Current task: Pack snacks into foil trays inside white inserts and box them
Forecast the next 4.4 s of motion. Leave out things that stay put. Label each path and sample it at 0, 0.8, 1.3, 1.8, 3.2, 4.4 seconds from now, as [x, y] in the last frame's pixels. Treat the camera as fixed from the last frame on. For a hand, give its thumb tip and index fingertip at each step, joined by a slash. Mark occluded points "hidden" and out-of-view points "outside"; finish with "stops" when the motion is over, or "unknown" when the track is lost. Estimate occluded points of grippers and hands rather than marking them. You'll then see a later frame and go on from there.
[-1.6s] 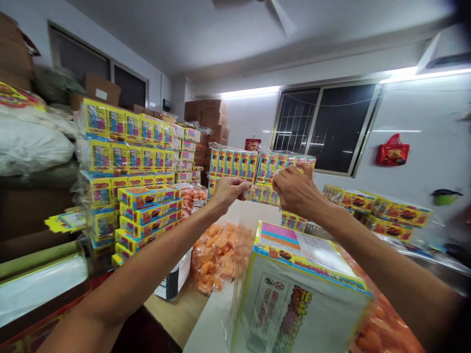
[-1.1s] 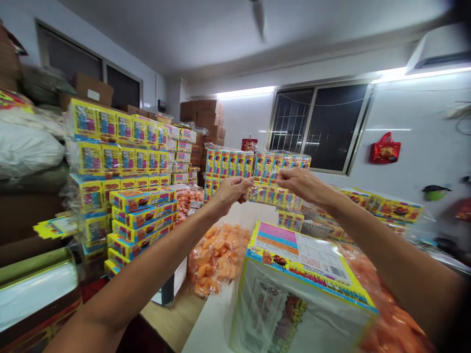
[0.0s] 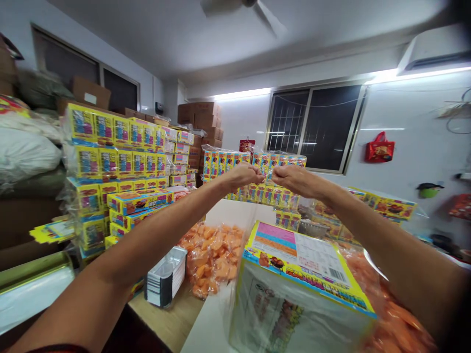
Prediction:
left hand: [266, 179]/[258, 185] [264, 186]/[257, 189] [265, 189]/[262, 192] [273, 192]/[270, 194] unknown
right hand: [271, 177]/[280, 183] [284, 179]/[273, 177] [274, 186]/[275, 190] [271, 192]/[282, 194] [260, 180]/[263, 185] [280, 192]/[277, 186]

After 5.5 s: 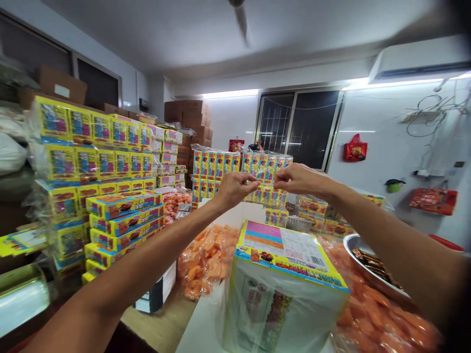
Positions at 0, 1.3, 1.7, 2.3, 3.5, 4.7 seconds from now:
left hand: [259, 183]/[258, 187] [256, 191]/[246, 198] [262, 199]/[252, 208] [269, 250]/[257, 235] [269, 241]/[264, 240] [272, 249]/[280, 201]
right hand: [275, 185]/[285, 190] [325, 206]/[344, 218] unknown

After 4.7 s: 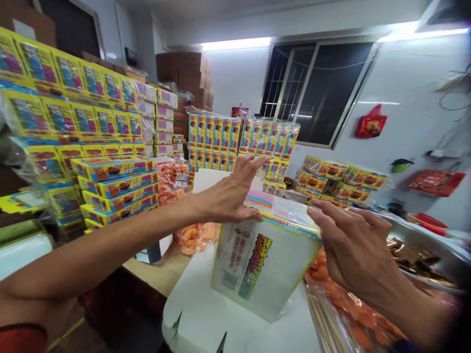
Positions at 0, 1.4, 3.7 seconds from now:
left hand: [263, 217]/[277, 167] [237, 216]/[253, 195] [211, 212]/[227, 199]
right hand: [330, 232]/[307, 214] [324, 249]/[304, 237] [333, 237]/[321, 219]

